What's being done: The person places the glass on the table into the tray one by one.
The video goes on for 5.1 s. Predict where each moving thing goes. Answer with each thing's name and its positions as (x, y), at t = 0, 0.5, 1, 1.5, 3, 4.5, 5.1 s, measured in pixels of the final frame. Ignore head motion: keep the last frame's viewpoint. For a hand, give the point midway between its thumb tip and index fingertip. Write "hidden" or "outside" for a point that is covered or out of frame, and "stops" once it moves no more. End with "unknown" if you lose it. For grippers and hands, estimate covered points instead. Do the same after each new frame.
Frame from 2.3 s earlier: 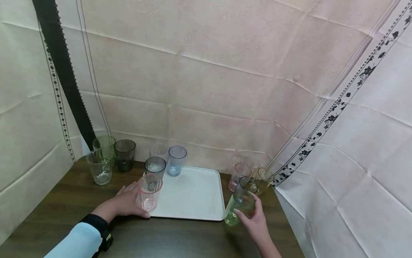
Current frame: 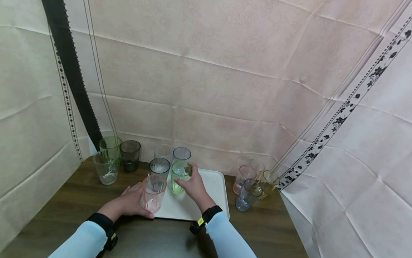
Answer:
blue glass with dark rim: (248, 196) (248, 196) (248, 196) (248, 196) (248, 195) (205, 196) (186, 195)
right hand: (180, 170) (182, 171) (214, 194) (248, 204) (251, 189) (206, 189) (186, 187)

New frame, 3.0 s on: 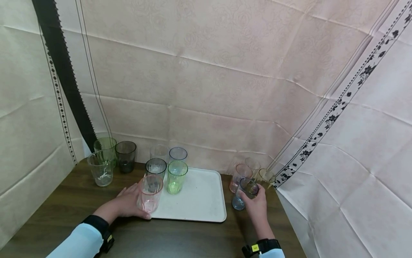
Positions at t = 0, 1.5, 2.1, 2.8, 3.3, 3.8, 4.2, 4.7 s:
blue glass with dark rim: (245, 193) (202, 195) (183, 195) (175, 196) stops
right hand: (248, 187) (203, 188) (183, 187) (174, 188) (173, 188) (208, 187) (236, 188) (240, 177)

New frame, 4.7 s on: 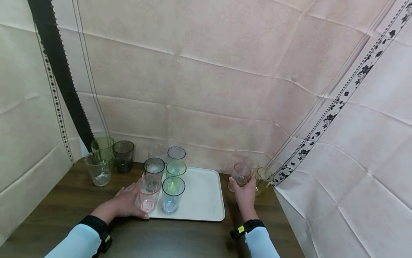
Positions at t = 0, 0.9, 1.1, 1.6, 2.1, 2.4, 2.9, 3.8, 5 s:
pink glass: (239, 176) (238, 176) (237, 177) (226, 173) (205, 170) (196, 167) (193, 166) stops
right hand: (239, 176) (240, 172) (239, 172) (228, 168) (207, 163) (198, 160) (193, 159) (193, 159) (244, 188)

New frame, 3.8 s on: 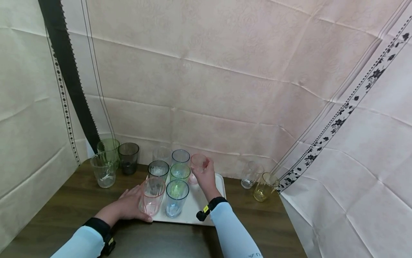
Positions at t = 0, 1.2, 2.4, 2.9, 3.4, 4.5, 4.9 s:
yellow glass: (265, 186) (265, 186) (265, 187) (265, 187) (265, 189) (223, 191) (207, 187)
right hand: (197, 162) (249, 193) (271, 180) (269, 180) (269, 181) (227, 183) (210, 179)

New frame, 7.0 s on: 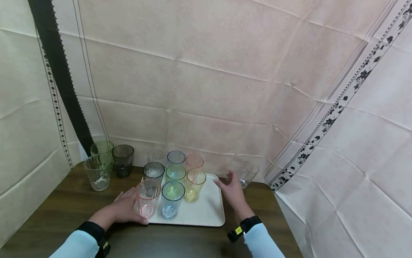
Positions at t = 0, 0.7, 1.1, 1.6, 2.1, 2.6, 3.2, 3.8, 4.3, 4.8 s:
clear glass: (247, 175) (246, 175) (246, 175) (246, 175) (244, 178) (237, 188) (232, 198) (208, 201) (196, 203) (195, 203)
right hand: (221, 175) (252, 171) (251, 168) (249, 169) (247, 171) (239, 179) (233, 191) (210, 193) (197, 196) (195, 196)

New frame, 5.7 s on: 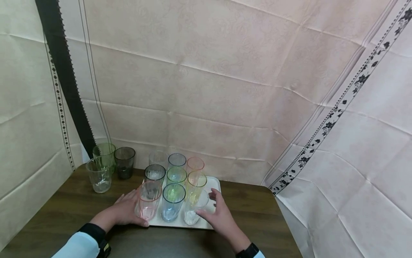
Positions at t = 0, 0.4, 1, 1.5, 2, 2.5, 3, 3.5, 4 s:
wide clear tumbler: (99, 176) (99, 176) (99, 176) (99, 176) (98, 176) (98, 181) (112, 185) (154, 192) (183, 201)
left hand: (143, 205) (143, 205) (117, 195) (90, 171) (96, 170) (96, 174) (109, 178) (153, 184) (180, 196)
right hand: (203, 199) (216, 208) (226, 214) (226, 217) (227, 218) (228, 217) (229, 203) (211, 193) (189, 193)

